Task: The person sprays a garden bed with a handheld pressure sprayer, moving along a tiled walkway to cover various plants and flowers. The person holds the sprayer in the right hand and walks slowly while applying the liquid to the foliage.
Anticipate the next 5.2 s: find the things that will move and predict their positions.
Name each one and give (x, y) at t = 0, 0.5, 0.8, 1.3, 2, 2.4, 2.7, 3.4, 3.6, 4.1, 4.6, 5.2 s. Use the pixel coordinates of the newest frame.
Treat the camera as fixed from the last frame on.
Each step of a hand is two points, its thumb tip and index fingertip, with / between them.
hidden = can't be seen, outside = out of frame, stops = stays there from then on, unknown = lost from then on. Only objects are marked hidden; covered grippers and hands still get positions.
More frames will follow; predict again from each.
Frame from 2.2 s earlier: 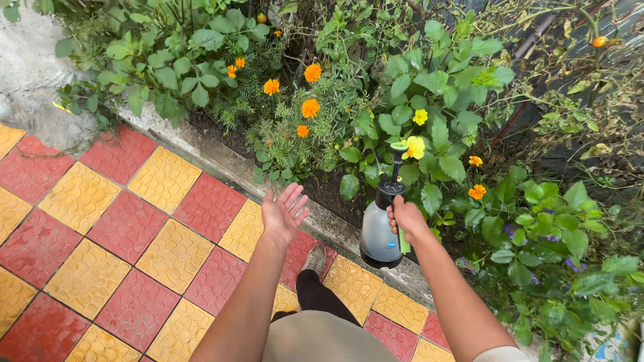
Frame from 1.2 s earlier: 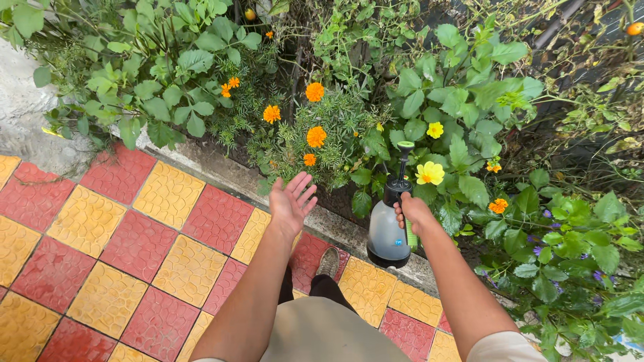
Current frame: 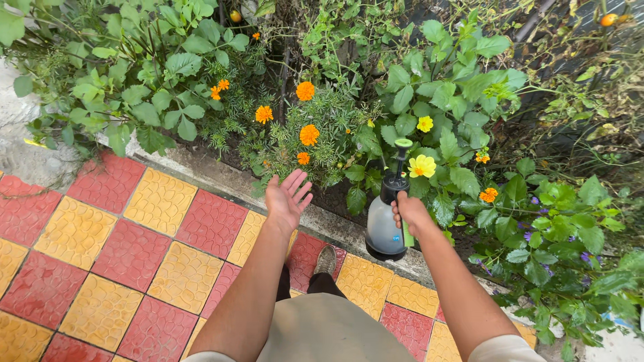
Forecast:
translucent pressure sprayer with black and green pump: (386, 218) (366, 250) (354, 258) (376, 291) outside outside outside outside outside outside outside outside
left hand: (275, 176)/(299, 169) (269, 179)/(294, 175) (269, 187)/(293, 186) (286, 213)/(310, 211) (265, 273)/(290, 267) (255, 286)/(281, 279) (236, 310)/(266, 301) (194, 346)/(230, 333) (213, 337)/(207, 361) (253, 309)/(251, 322) (291, 259)/(308, 253) (285, 218)/(277, 241)
right hand: (400, 196)/(392, 207) (374, 238)/(370, 256) (367, 255)/(361, 268) (392, 302)/(379, 307) outside outside outside outside outside outside outside outside

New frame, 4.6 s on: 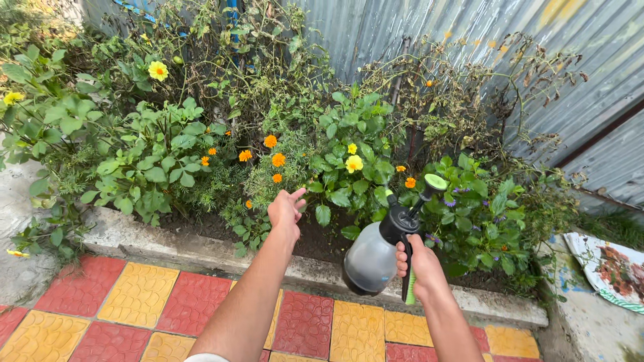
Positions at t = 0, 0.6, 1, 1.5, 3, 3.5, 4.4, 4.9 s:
translucent pressure sprayer with black and green pump: (380, 247) (375, 222) (358, 235) (355, 241) (353, 236) (346, 232) (358, 247) (375, 262)
left hand: (286, 197)/(296, 195) (277, 172)/(275, 183) (270, 178)/(275, 187) (261, 181)/(278, 179) (263, 175)/(279, 171) (260, 176)/(277, 173) (260, 181)/(278, 178) (259, 183)/(273, 176)
right hand: (407, 237)/(402, 249) (399, 212)/(393, 223) (380, 219)/(374, 231) (377, 222)/(371, 234) (372, 215)/(365, 230) (364, 212)/(357, 228) (380, 232)/(369, 242) (396, 250)/(386, 259)

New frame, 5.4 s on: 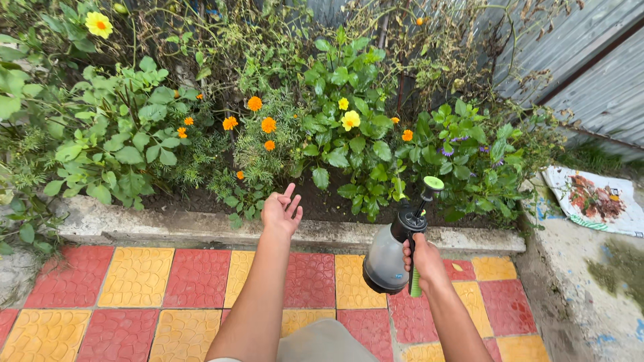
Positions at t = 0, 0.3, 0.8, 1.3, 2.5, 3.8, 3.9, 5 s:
translucent pressure sprayer with black and green pump: (392, 250) (388, 262) (381, 286) (409, 313) outside (540, 342) (539, 338) (537, 231)
left hand: (287, 202)/(285, 202) (282, 212)/(286, 208) (267, 222)/(282, 214) (275, 238)/(293, 227) (296, 323)/(314, 307) (407, 280)/(420, 269) (408, 276)/(422, 266) (431, 177)/(446, 171)
right hand: (414, 236)/(405, 246) (405, 252)/(398, 264) (397, 277)/(392, 290) (424, 307)/(414, 318) outside (555, 340)/(545, 350) (555, 335)/(547, 346) (556, 228)/(549, 241)

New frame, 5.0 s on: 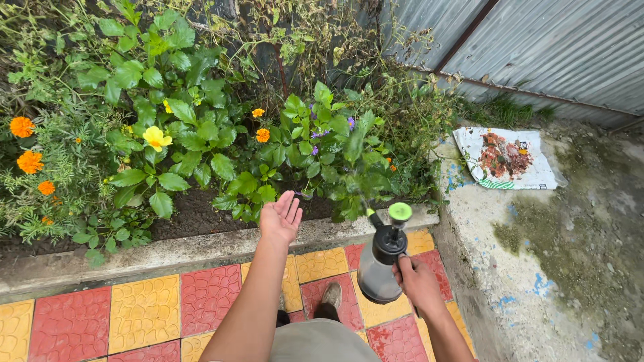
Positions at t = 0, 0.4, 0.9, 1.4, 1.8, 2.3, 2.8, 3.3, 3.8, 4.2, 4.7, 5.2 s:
translucent pressure sprayer with black and green pump: (382, 262) (398, 233) (441, 214) (459, 227) (456, 253) (449, 280) (445, 300) (446, 305) (446, 291) (439, 278) (435, 277) (435, 268)
left hand: (270, 204)/(290, 192) (279, 187)/(294, 172) (289, 169)/(304, 155) (325, 153)/(328, 145) (338, 165)/(340, 153) (335, 159)/(356, 151) (364, 162)/(362, 159) (357, 182)/(358, 168) (360, 178)/(354, 167) (331, 192)/(323, 167) (319, 215)/(306, 202) (313, 218)/(306, 207)
right hand: (402, 257)/(395, 274) (419, 219)/(412, 236) (464, 202)/(451, 212) (486, 219)/(472, 228) (481, 246)/(469, 254) (473, 272)/(462, 279) (469, 292)/(457, 299) (471, 300)/(457, 306) (464, 286)/(453, 295) (454, 271)/(446, 281) (446, 267)/(439, 279) (446, 258)/(440, 269)

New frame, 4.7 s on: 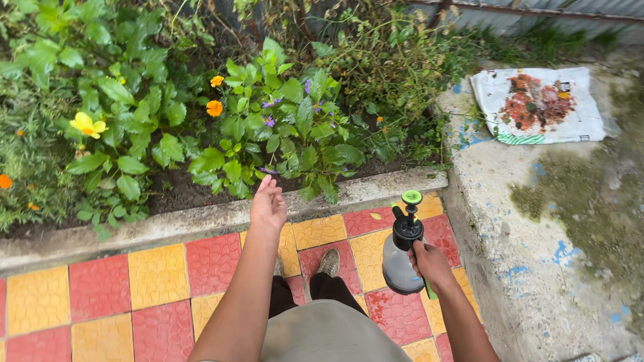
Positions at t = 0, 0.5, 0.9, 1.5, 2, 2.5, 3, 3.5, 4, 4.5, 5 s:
translucent pressure sprayer with black and green pump: (404, 255) (405, 246) (411, 260) (405, 300) (336, 295) (287, 265) (244, 263) (183, 264) (133, 263) (102, 260) (71, 288)
left hand: (280, 191)/(269, 177) (268, 196)/(263, 183) (257, 204)/(254, 191) (241, 280)/(238, 263) outside/(188, 349) outside/(152, 350) outside/(131, 352) outside outside outside outside
right hand: (417, 245)/(409, 258) (418, 235)/(411, 247) (424, 246)/(416, 257) (415, 284)/(414, 298) (341, 278)/(347, 292) (288, 246)/(295, 261) (241, 249)/(252, 260) (178, 245)/(185, 256) (124, 242)/(132, 255) (96, 240)/(104, 256) (65, 270)/(76, 285)

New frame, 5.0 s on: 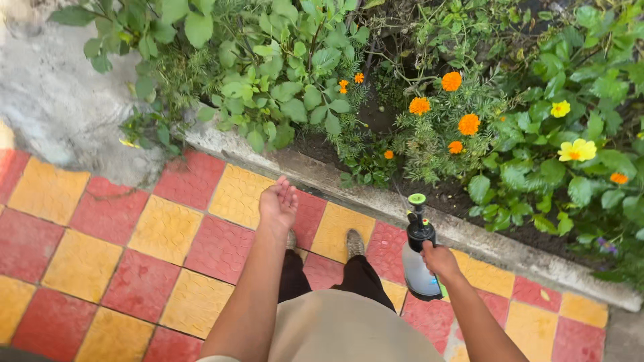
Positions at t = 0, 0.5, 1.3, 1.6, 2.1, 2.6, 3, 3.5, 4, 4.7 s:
translucent pressure sprayer with black and green pump: (422, 260) (373, 298) (336, 351) (322, 357) (306, 339) (314, 331) (308, 338) (316, 337) (323, 335) (315, 349)
left hand: (282, 188)/(283, 177) (298, 188)/(305, 179) (243, 238)/(253, 224) (235, 230)/(246, 216) (231, 210)/(245, 196) (228, 192)/(239, 180) (229, 194)/(240, 182) (232, 195)/(244, 182) (233, 193)/(244, 181) (237, 195)/(249, 183)
right hand: (426, 243)/(423, 258) (386, 288)/(378, 297) (349, 346)/(338, 354) (337, 349)/(325, 357) (326, 335)/(314, 341) (333, 328)/(321, 335) (327, 331)/(317, 339) (338, 334)/(325, 338) (345, 338)/(333, 341) (339, 349)/(327, 352)

